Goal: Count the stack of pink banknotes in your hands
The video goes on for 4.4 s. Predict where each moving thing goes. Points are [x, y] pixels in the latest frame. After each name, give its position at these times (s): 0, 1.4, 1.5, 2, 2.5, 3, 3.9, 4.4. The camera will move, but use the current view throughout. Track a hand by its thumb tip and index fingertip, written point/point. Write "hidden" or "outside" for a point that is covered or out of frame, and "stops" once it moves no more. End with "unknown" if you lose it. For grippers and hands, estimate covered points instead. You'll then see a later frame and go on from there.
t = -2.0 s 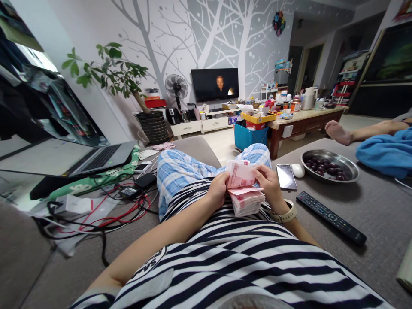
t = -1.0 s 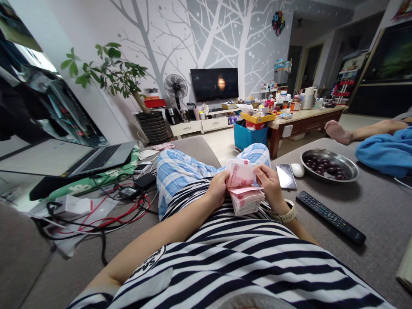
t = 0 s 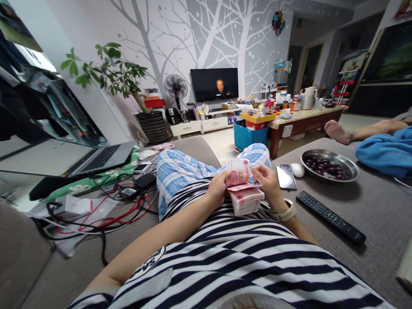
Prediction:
stack of pink banknotes: [243, 187] [245, 189] [245, 189] [245, 189] [245, 188] [243, 192] [243, 173] [246, 171]
left hand: [233, 171]/[234, 173] [236, 173]/[236, 176] [236, 174]/[236, 177] [236, 174]/[236, 177] [234, 170]/[236, 174] [226, 164]/[238, 172] [229, 164]/[242, 165] [244, 180]/[243, 170]
right hand: [251, 168]/[253, 176] [251, 167]/[252, 171] [249, 168]/[250, 173] [246, 171]/[252, 177] [249, 169]/[250, 177] [251, 177]/[249, 184] [246, 174]/[243, 166] [249, 175]/[246, 169]

